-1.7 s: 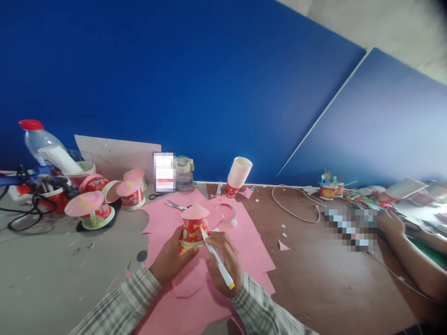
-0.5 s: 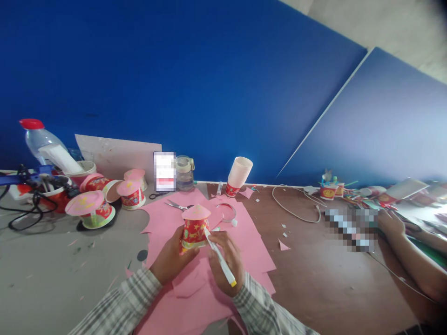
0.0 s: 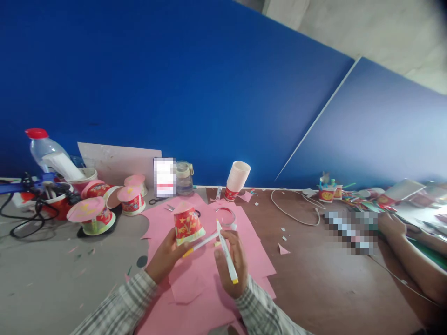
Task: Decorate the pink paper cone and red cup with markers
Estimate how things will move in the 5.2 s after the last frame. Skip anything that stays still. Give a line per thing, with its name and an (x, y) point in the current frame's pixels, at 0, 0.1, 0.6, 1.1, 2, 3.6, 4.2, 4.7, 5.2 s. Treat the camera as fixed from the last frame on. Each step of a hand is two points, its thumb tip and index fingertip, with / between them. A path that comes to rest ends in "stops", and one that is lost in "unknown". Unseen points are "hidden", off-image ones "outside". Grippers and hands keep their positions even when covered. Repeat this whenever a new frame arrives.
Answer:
red cup with small pink cone roof: (187, 223) (184, 222) (188, 224) (188, 227) (189, 232) (152, 191) (175, 196) (168, 198) (126, 180)
left hand: (190, 241)/(189, 227) (185, 238)/(187, 226) (181, 243)/(189, 230) (184, 246)/(191, 227) (192, 251)/(190, 225) (138, 194)/(130, 176) (183, 210)/(184, 192) (165, 200)/(172, 193) (127, 189)/(108, 174)

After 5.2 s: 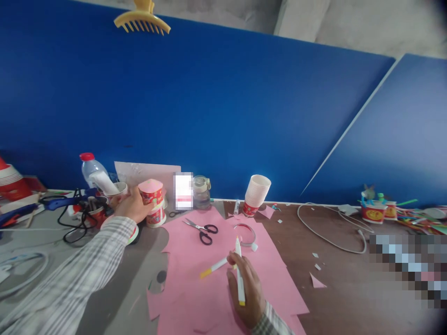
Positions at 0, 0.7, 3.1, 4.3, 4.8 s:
red cup with green-marked pink roof: hidden hidden hidden (149, 213) (151, 223)

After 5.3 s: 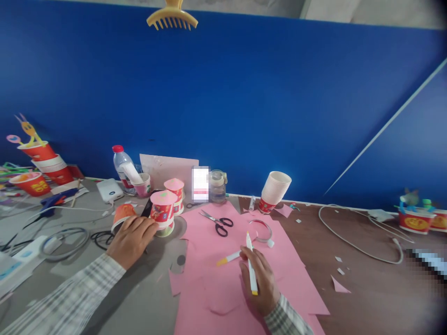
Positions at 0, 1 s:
left hand: (153, 232)/(160, 228) (121, 270)/(139, 223)

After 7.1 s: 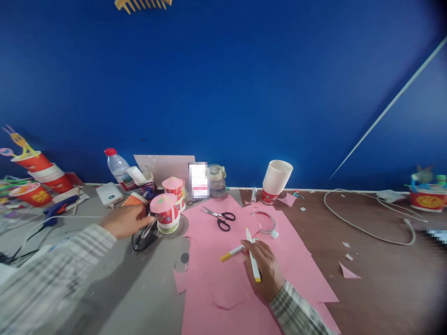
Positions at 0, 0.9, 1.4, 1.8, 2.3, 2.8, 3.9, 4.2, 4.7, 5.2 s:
uncapped white marker with yellow end: (253, 255) (254, 254) (245, 255) (252, 254) (261, 245) (260, 246) (263, 243) (262, 242) (279, 233) (270, 231)
white marker with yellow cap: (234, 252) (234, 252) (236, 256) (242, 253) (252, 243) (251, 244) (255, 240) (255, 239) (272, 226) (268, 223)
pink paper sheet: (223, 268) (223, 268) (223, 268) (225, 263) (217, 253) (213, 251) (216, 251) (219, 261) (232, 266) (236, 264)
left hand: (152, 217)/(144, 212) (150, 234)/(149, 228) (217, 262)/(221, 249) (219, 266)/(218, 253) (199, 246)/(197, 234) (195, 234)/(197, 226) (221, 267)/(220, 240) (230, 284)/(227, 257) (237, 294)/(237, 257) (239, 297)/(242, 262)
right hand: (245, 254)/(240, 242) (247, 252)/(242, 240) (242, 262)/(233, 246) (250, 261)/(242, 247) (262, 253)/(251, 235) (259, 254)/(248, 237) (261, 249)/(253, 232) (262, 247)/(253, 232) (277, 234)/(272, 221) (269, 238)/(263, 219)

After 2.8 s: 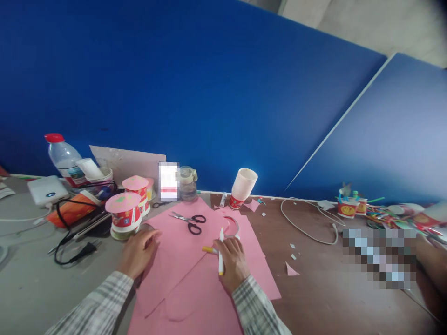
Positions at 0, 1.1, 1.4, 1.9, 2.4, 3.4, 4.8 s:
uncapped white marker with yellow end: (221, 252) (225, 248) (225, 248) (241, 238) (233, 237) (219, 267) (237, 246)
white marker with yellow cap: (213, 250) (219, 246) (219, 246) (236, 232) (232, 230) (212, 265) (231, 247)
thin tape ring: (228, 226) (228, 226) (228, 226) (228, 226) (229, 224) (207, 252) (202, 259)
pink paper sheet: (174, 259) (177, 259) (178, 270) (191, 275) (195, 272) stops
left hand: (157, 241)/(160, 232) (180, 276)/(182, 247) (186, 294)/(188, 265) (193, 304)/(198, 264) (194, 308)/(201, 270) (194, 303)/(200, 271) (196, 299)/(204, 276)
right hand: (220, 259)/(212, 243) (223, 255)/(216, 238) (223, 253)/(217, 238) (239, 239)/(236, 226) (231, 243)/(228, 225) (213, 271)/(206, 260) (234, 248)/(231, 234)

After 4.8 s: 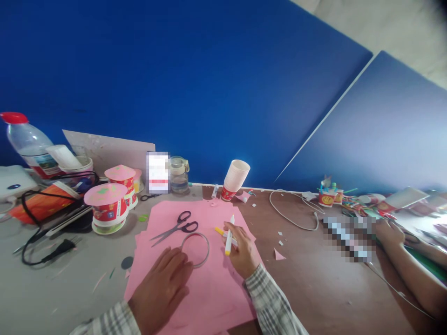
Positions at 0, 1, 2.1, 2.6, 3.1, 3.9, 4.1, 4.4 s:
red cup with green-marked pink roof: (108, 203) (108, 203) (108, 203) (108, 203) (108, 203) (108, 203) (108, 203) (149, 230)
red cup with pink roof and green rim: (109, 225) (109, 225) (109, 225) (109, 225) (109, 225) (109, 225) (109, 225) (128, 211)
uncapped white marker with yellow end: (230, 235) (205, 247) (210, 259) (213, 255) stops
white marker with yellow cap: (226, 235) (247, 264) stops
thin tape ring: (195, 249) (196, 250) (202, 267) (202, 261) (202, 260) stops
pink paper sheet: (190, 263) (190, 263) (174, 269) (174, 278) (174, 275) stops
left hand: (189, 289)/(198, 266) (180, 273)/(182, 243) (162, 251)/(175, 238) (165, 261)/(176, 263) (171, 267)/(178, 242) (181, 284)/(188, 250) (178, 272)/(189, 254) (138, 248)/(162, 224)
right hand: (227, 238)/(224, 224) (194, 266)/(196, 236) (199, 289)/(197, 249) (198, 282)/(202, 240) (198, 278)/(200, 243) (197, 276)/(201, 240) (196, 278)/(201, 241) (196, 280)/(200, 242)

